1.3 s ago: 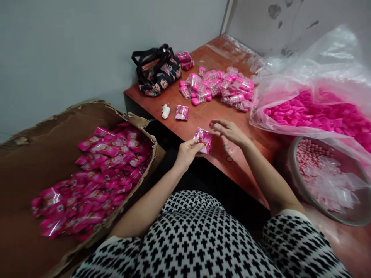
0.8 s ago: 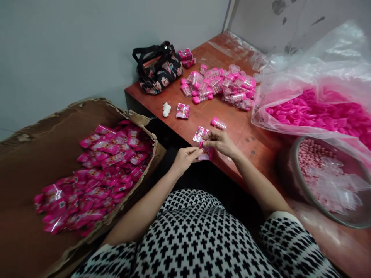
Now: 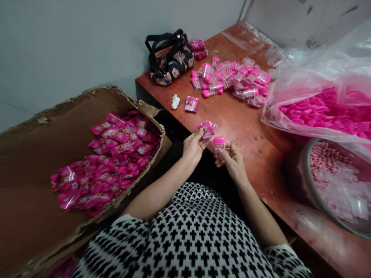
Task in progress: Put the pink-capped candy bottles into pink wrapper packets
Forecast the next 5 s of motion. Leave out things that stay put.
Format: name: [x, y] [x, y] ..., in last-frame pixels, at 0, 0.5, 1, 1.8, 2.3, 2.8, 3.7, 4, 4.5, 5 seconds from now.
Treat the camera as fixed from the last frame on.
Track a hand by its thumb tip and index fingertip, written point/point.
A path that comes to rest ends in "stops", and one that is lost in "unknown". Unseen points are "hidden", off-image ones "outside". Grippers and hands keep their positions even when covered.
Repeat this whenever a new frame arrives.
pink wrapper packet: [205, 130] [213, 133] [218, 131] [217, 133] [213, 137] [212, 137] [218, 138] [218, 139] [217, 139] [215, 137]
left hand: [204, 127]/[203, 132] [213, 130]/[211, 136] [223, 136]/[219, 141] [223, 143]/[220, 144] [218, 142]/[215, 148] [215, 142]/[213, 149] [213, 147]/[213, 144] [211, 146]/[213, 147] [210, 147]/[212, 148] [209, 145]/[210, 147]
right hand: [220, 148]/[221, 148] [217, 148]/[217, 147] [219, 147]/[220, 147] [219, 150]/[220, 148] [216, 152]/[219, 152] [213, 154]/[216, 154] [221, 151]/[223, 152] stops

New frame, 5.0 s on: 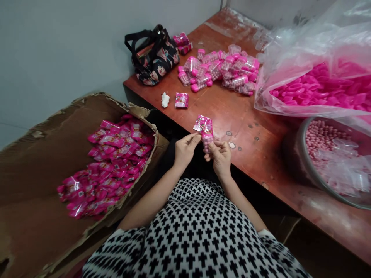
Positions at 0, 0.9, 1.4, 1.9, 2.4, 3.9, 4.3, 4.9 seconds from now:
pink-capped candy bottle: [208, 141] [206, 142] [211, 139] [204, 145] [207, 149] [204, 150] [209, 152] [204, 151]
pink wrapper packet: [206, 129] [202, 130] [206, 130] [197, 135] [204, 140] [199, 139] [200, 145] [197, 144]
left hand: [201, 137]/[203, 140] [206, 134]/[206, 137] [210, 137]/[209, 146] [209, 137]/[210, 142] [215, 148]/[217, 149] [212, 146]/[213, 145] [213, 151]/[215, 153] [206, 146]/[211, 146]
right hand: [211, 143]/[214, 143] [212, 145]/[206, 145] [210, 147]/[208, 150] [204, 153]/[203, 156] [208, 154]/[206, 162] [209, 153]/[204, 161] [209, 158]/[206, 161] [207, 156]/[203, 160]

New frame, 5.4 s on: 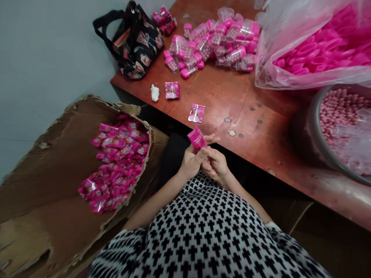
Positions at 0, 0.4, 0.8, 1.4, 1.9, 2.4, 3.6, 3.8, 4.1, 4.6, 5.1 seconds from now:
pink-capped candy bottle: [201, 146] [206, 138] [210, 138] [206, 139] [201, 136] [189, 135] hidden hidden hidden hidden hidden
pink wrapper packet: [197, 140] [205, 130] [209, 129] [203, 132] [198, 130] [184, 131] hidden hidden hidden hidden hidden
pink wrapper packet: hidden hidden hidden hidden hidden hidden hidden hidden [199, 117] [198, 117] [198, 127]
left hand: [206, 148]/[212, 143] [201, 131]/[200, 137] [202, 137]/[203, 134] [205, 140]/[208, 144] [203, 139]/[205, 142] [192, 139]/[195, 141] [195, 116]/[197, 112] [198, 115]/[199, 108] [200, 112]/[203, 115] [198, 115]/[198, 119] [197, 118]/[195, 124]
right hand: [208, 146]/[204, 158] [206, 148]/[204, 144] [211, 143]/[208, 146] [207, 144]/[206, 148] [207, 141]/[209, 141] [200, 138]/[202, 138] [205, 117]/[206, 116] [201, 109]/[205, 102] [198, 114]/[199, 104] [241, 55]/[246, 55] [240, 88]/[240, 78]

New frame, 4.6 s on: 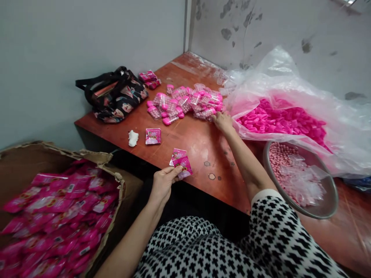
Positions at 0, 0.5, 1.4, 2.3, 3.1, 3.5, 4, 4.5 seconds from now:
pink-capped candy bottle: hidden [208, 148] [192, 185] [194, 177] [191, 177] [187, 182] [95, 193] hidden
pink wrapper packet: [183, 168] [183, 178] [178, 171] [189, 163] [185, 166] [181, 169] [76, 198] hidden
left hand: [184, 166]/[183, 169] [182, 170]/[180, 174] [175, 166]/[175, 168] [194, 170]/[193, 173] [193, 173]/[191, 175] [189, 176]/[188, 179] [97, 199]/[127, 183] [180, 163]/[181, 160]
right hand: [214, 115]/[217, 114] [217, 142]/[216, 133] [193, 188]/[196, 183] [194, 181]/[197, 178] [191, 185]/[195, 180] [192, 189]/[193, 178] [188, 182]/[190, 181] [193, 176]/[194, 178]

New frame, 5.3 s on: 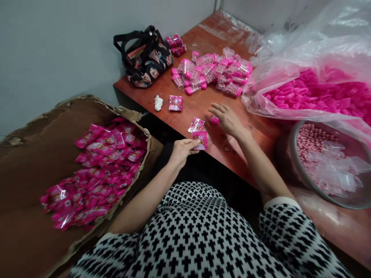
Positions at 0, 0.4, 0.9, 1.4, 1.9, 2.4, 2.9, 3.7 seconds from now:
pink-capped candy bottle: [216, 118] [221, 121] [208, 145] [209, 143] [208, 140] [205, 143] [154, 131] hidden
pink wrapper packet: [199, 141] [195, 138] [201, 136] [205, 130] [205, 130] [202, 131] [144, 128] hidden
left hand: [201, 140]/[200, 143] [194, 133]/[192, 137] [200, 129]/[199, 133] [210, 134]/[207, 136] [209, 135]/[208, 140] [206, 139]/[206, 142] [157, 136]/[167, 137] [196, 130]/[198, 127]
right hand: [214, 119]/[207, 114] [220, 128]/[226, 125] [206, 151]/[210, 150] [206, 149]/[211, 148] [207, 148]/[210, 147] [206, 149]/[209, 144] [197, 145]/[199, 143] [204, 129]/[208, 125]

